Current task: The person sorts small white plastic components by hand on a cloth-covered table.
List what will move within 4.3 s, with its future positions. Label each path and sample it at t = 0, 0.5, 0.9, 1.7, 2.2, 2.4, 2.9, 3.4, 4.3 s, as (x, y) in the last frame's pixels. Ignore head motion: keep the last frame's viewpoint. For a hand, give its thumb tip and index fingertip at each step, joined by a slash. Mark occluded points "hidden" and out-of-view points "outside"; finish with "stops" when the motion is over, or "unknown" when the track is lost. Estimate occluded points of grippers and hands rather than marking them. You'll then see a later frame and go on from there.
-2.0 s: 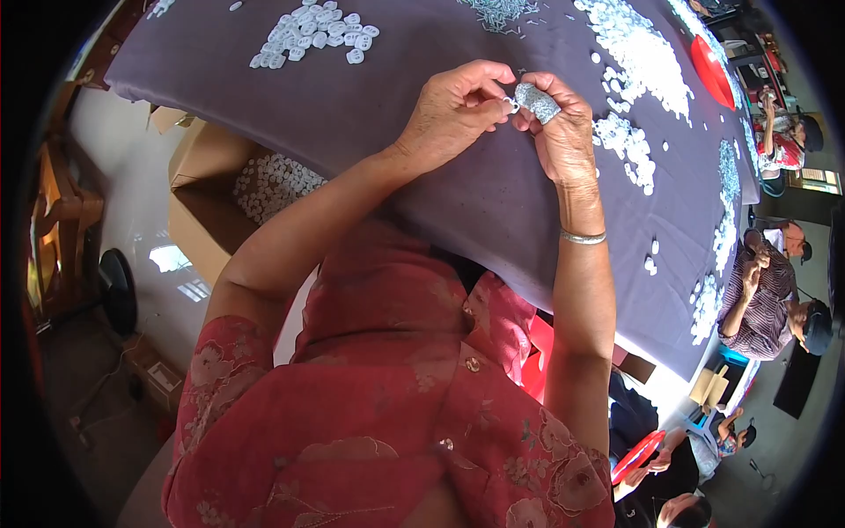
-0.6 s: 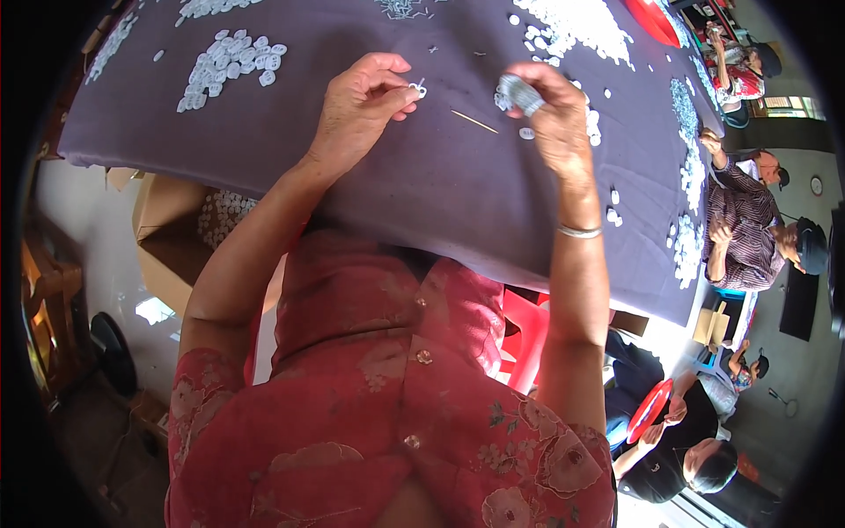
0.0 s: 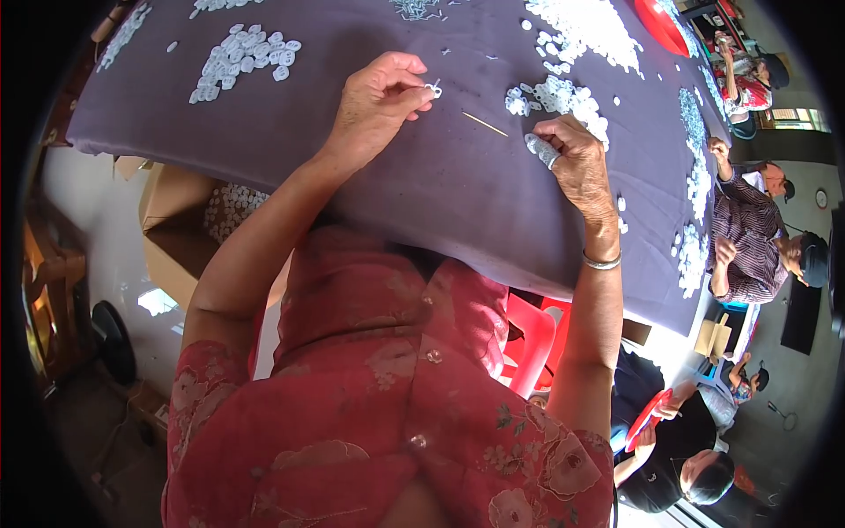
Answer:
right hand: (537, 141)/(538, 131) (534, 140)/(532, 130) (530, 125)/(531, 118) (524, 112)/(521, 97) (460, 69)/(453, 60) (459, 72)/(451, 62) stops

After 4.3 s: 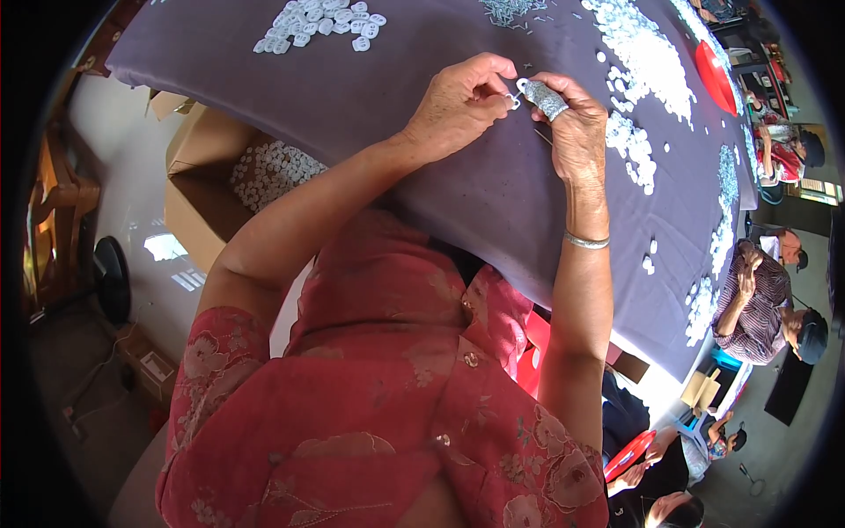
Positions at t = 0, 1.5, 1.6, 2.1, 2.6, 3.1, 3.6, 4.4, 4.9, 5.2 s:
white plastic component: hidden (513, 102) (513, 102) (513, 102) (509, 103) (510, 96) (519, 98) (514, 110) (512, 107) (435, 57)
white plastic component: (523, 84) (524, 85) (524, 85) (521, 86) (513, 92) (518, 96) (525, 102) (517, 112) (514, 107) (436, 57)
right hand: (533, 90)/(530, 79) (536, 92)/(531, 79) (536, 92)/(531, 79) (533, 94)/(528, 80) (521, 97)/(519, 82) (509, 114)/(515, 89) (511, 111)/(524, 93) (498, 113)/(516, 101) (495, 115)/(514, 97) (472, 132)/(486, 114)

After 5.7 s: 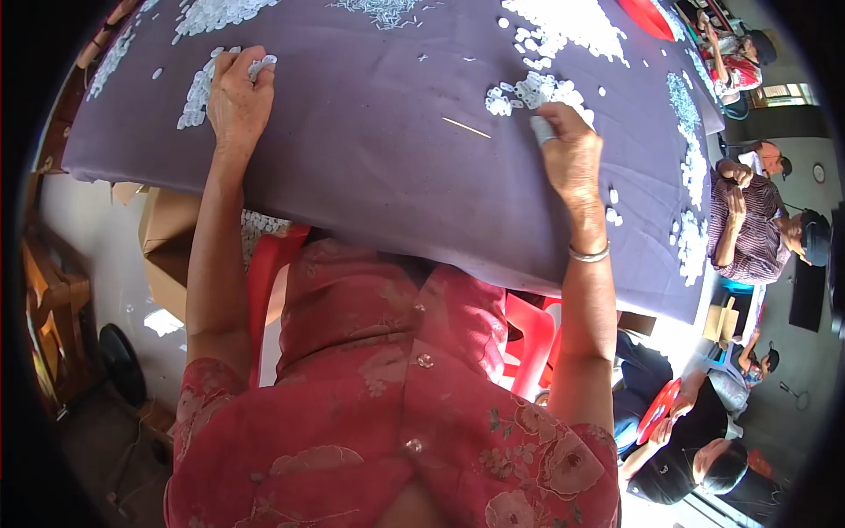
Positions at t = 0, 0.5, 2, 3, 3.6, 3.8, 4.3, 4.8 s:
white plastic component: hidden hidden hidden hidden (410, 102) (408, 102) (386, 90) (387, 88)
left hand: (266, 67)/(262, 54) (355, 92)/(356, 77) (355, 95)/(356, 86) (413, 114)/(417, 99) (401, 102)/(408, 95) (404, 109)/(409, 97) (388, 91)/(389, 85) (386, 89)/(387, 84)
right hand: (533, 120)/(537, 111) (533, 112)/(526, 91) (525, 129)/(528, 123) (440, 97)/(428, 88) (417, 109)/(414, 107) (422, 111)/(417, 111) (442, 52)/(438, 41) (463, 48)/(454, 44)

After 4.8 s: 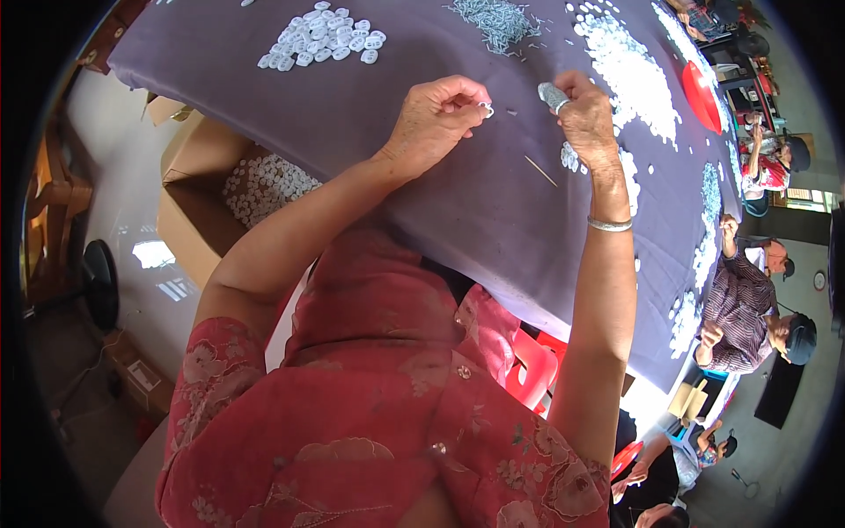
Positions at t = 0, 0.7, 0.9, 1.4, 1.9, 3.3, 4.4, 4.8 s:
left hand: (486, 111)/(488, 107) (482, 109)/(487, 101) (484, 109)/(489, 101) (486, 109)/(489, 105) (484, 111)/(489, 104) (496, 121)/(501, 101) (494, 117)/(491, 88) (494, 116)/(488, 88)
right hand: (556, 97)/(550, 91) (509, 108)/(508, 102) (530, 102)/(524, 95) (556, 103)/(548, 93) (596, 106)/(587, 95) (513, 112)/(507, 105) (506, 117)/(505, 109) (505, 116)/(503, 108)

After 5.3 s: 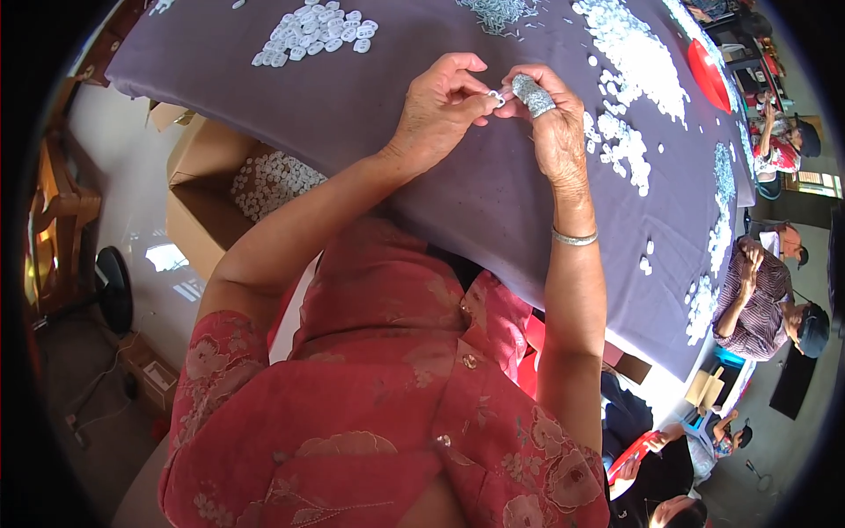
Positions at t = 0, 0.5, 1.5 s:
right hand: (524, 81)/(508, 78) (565, 124)/(560, 106) (612, 160)/(614, 151)

